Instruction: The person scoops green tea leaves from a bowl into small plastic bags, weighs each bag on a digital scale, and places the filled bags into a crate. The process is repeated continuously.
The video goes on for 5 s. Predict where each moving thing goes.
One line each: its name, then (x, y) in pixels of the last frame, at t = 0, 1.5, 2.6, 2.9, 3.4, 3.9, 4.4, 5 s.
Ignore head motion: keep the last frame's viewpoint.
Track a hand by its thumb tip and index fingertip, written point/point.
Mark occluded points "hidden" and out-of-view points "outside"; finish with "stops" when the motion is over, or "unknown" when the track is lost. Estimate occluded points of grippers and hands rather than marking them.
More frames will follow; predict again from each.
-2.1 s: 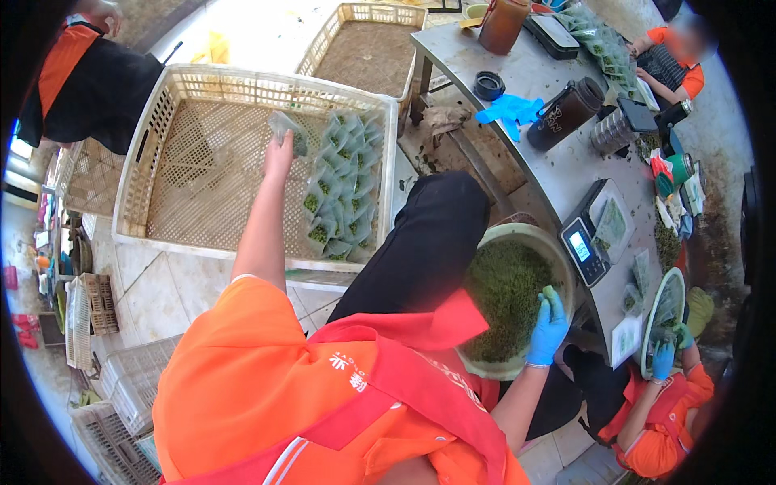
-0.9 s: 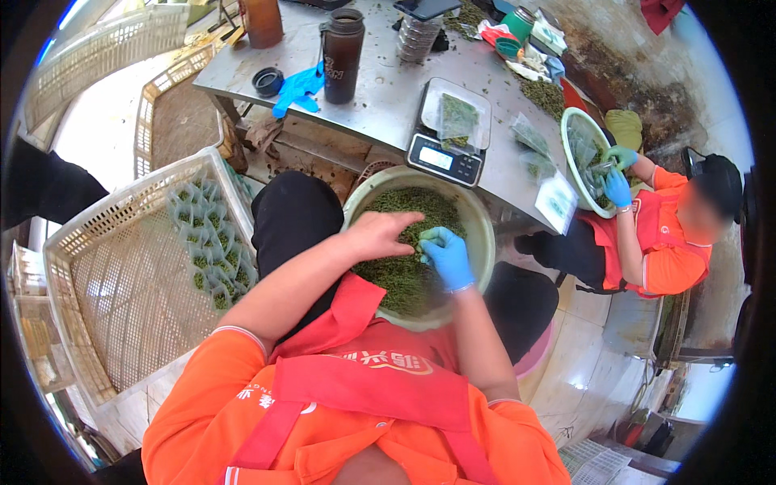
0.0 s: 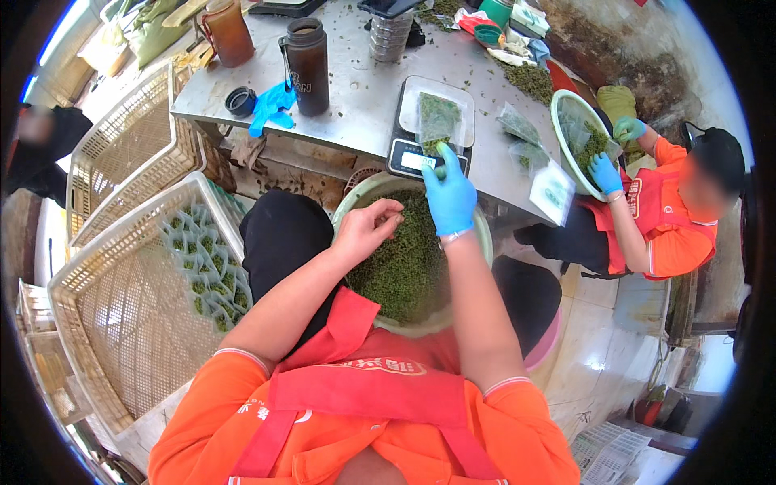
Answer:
green sprig: (433, 147) (436, 147) (412, 221) (438, 149) (396, 228) (408, 251) (434, 191) hidden
left hand: (396, 219)/(397, 208) (399, 231)/(398, 222) (373, 199)/(371, 200) (385, 203)/(381, 206) (401, 221)/(398, 223) (403, 251)/(399, 246) (401, 262)/(399, 244) (353, 133)/(353, 129)
right hand: (428, 169)/(439, 151) (441, 155)/(447, 148) (422, 230)/(418, 227) (448, 177)/(441, 171) (407, 226)/(399, 219) (408, 248)/(408, 242) (425, 199)/(428, 175) (433, 191)/(439, 170)

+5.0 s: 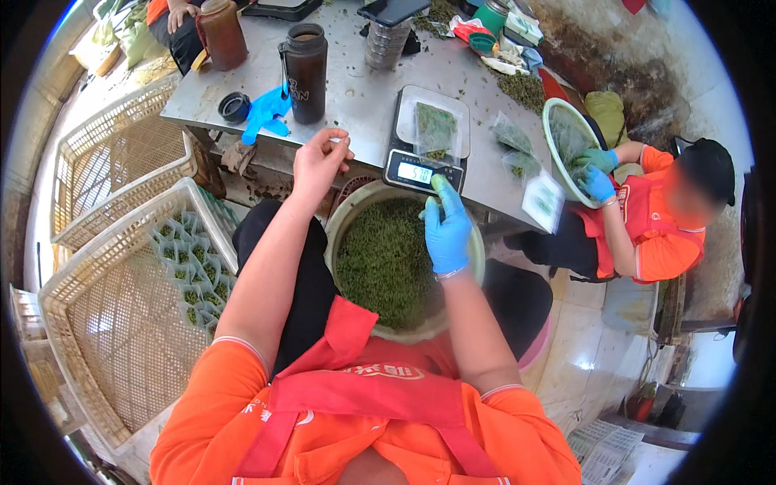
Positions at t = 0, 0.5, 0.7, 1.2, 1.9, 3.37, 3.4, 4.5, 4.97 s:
small plastic bag of greens: (435, 131) (410, 129) (383, 158) (383, 156) (362, 148) (148, 262) (148, 261) hidden hidden
left hand: (349, 142)/(348, 138) (367, 155)/(359, 132) (367, 180)/(362, 155) (369, 176)/(374, 147) (372, 164)/(351, 141) (175, 257)/(156, 263) (180, 257)/(159, 261) (406, 16)/outside (405, 20)/outside
right hand: (429, 201)/(435, 181) (403, 155)/(402, 144) (386, 179)/(382, 169) (372, 186)/(370, 175) (472, 114)/(476, 102) (423, 248)/(420, 234) (420, 250)/(418, 235) (369, 296)/(369, 288) (380, 275)/(381, 264)

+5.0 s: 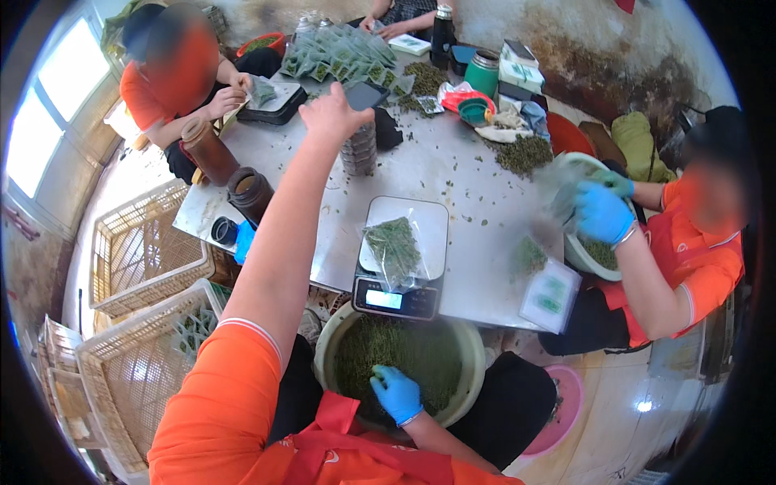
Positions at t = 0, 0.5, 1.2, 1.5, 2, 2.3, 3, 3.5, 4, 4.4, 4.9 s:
green sprig: hidden hidden (389, 367) (403, 352) (414, 270) (399, 323) (397, 345) (424, 301) (392, 335) (393, 353) hidden
left hand: (370, 116)/(334, 89) (384, 378)/(393, 360) (381, 375)/(383, 357) (380, 377)/(380, 360) (378, 350)/(379, 338) (383, 348)/(384, 320) (384, 353)/(385, 350) (378, 352)/(380, 342) (382, 347)/(385, 322) (383, 363)/(386, 354) (365, 340)/(360, 337)
right hand: (374, 379)/(377, 368) (391, 365)/(400, 358) (393, 368)/(395, 358) (403, 359)/(406, 345) (414, 283)/(412, 265) (405, 334)/(408, 327) (417, 343)/(417, 337) (410, 306)/(420, 296) (397, 339)/(396, 333) (396, 359)/(397, 354) (410, 359)/(409, 354)

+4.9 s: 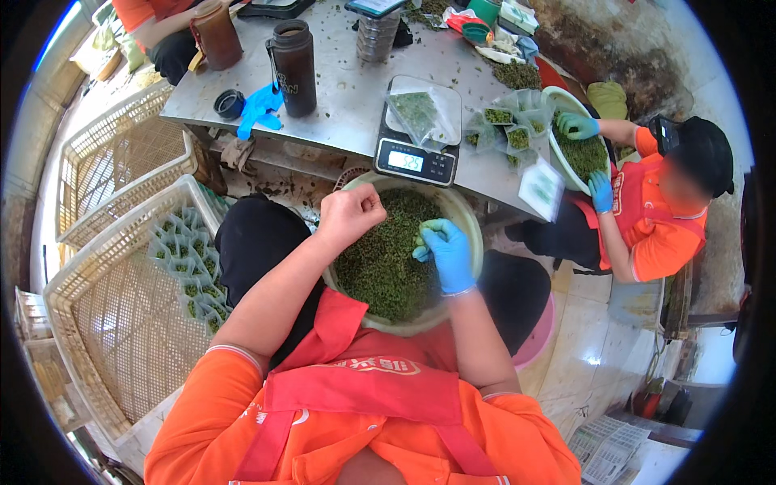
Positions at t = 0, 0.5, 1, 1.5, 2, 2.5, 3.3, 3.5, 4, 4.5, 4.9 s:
small plastic bag of greens: (416, 116) (416, 116) (414, 116) (363, 139) (372, 151) (350, 141) (150, 229) (140, 281) (150, 267) hidden hidden
small plastic bag of greens: (475, 136) (475, 136) (475, 136) (475, 136) (475, 136) (477, 134) (421, 118) stops
green sprig: hidden hidden hidden hidden hidden hidden hidden hidden hidden (396, 261) (402, 242)
left hand: (380, 209)/(374, 208) (394, 223)/(394, 214) (388, 204)/(386, 198) (359, 161)/(345, 136) (362, 175)/(356, 142) (366, 154)/(340, 135) (156, 240)/(147, 235) (145, 276)/(135, 281) (173, 272)/(154, 272) (306, 223)/(305, 207) (390, 250)/(390, 249)
right hand: (423, 231)/(421, 227) (443, 196)/(437, 186) (432, 170)/(433, 150) (372, 163)/(370, 153) (377, 178)/(369, 160) (474, 138)/(479, 123) (465, 176)/(463, 160) (442, 210)/(436, 197) (413, 240)/(418, 221) (403, 244)/(405, 243) (412, 232)/(413, 228)

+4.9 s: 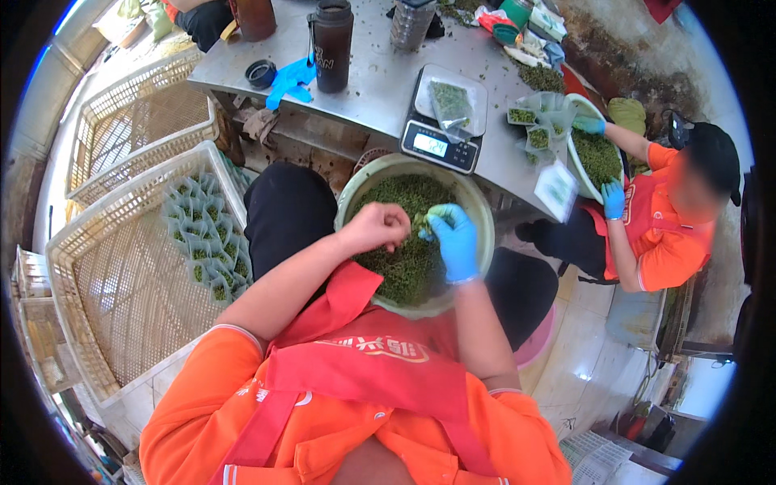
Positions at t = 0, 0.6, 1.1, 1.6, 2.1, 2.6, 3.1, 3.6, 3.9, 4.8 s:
small plastic bag of greens: (450, 104) (450, 104) (450, 104) (450, 104) (450, 104) (450, 104) (426, 99) (393, 129) (394, 131) (377, 125)
green sprig: (420, 224) (405, 220) (405, 220) (409, 217) (394, 228) hidden hidden hidden hidden hidden
left hand: (407, 230)/(407, 230) (408, 224)/(403, 229) (403, 225)/(393, 234) (402, 224)/(402, 227) (405, 237)/(399, 238) (363, 130)/(360, 128) (387, 135)/(380, 112) (381, 150)/(380, 116) (380, 152)/(383, 117) (385, 138)/(361, 112)
right hand: (430, 215)/(431, 211) (413, 217)/(414, 207) (435, 225)/(434, 222) (437, 200)/(431, 190) (431, 227)/(429, 217) (447, 166)/(453, 145) (426, 132)/(427, 124) (397, 159)/(390, 141) (388, 156)/(381, 139) (513, 105)/(514, 102)

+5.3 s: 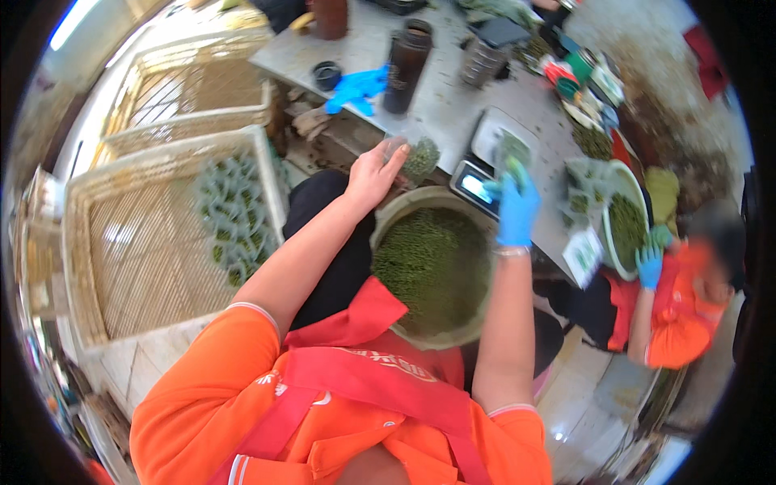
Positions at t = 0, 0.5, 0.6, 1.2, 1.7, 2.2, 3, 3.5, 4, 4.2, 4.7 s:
small plastic bag of greens: (415, 159) (174, 218) (184, 226) hidden hidden hidden hidden hidden hidden hidden hidden
green sprig: hidden hidden hidden hidden (484, 247) (507, 186) (501, 188) (453, 246) (433, 267) (441, 254) (437, 259)
left hand: (404, 149)/(400, 140) (175, 218)/(169, 220) (189, 224)/(180, 228) (292, 196)/(291, 181) (430, 281)/(436, 264) (432, 267)/(437, 257) (434, 256)/(440, 244) (439, 258)/(451, 231) (427, 267)/(431, 263) (433, 252)/(435, 250) (436, 253)/(435, 254)
right hand: (512, 176)/(515, 162) (478, 246)/(476, 231) (467, 248)/(465, 234) (424, 280)/(433, 271) (474, 256)/(484, 240) (499, 206)/(508, 185) (494, 200)/(507, 188) (460, 250)/(462, 243) (469, 256)/(471, 251) (471, 258)/(472, 250) (451, 258)/(450, 244)

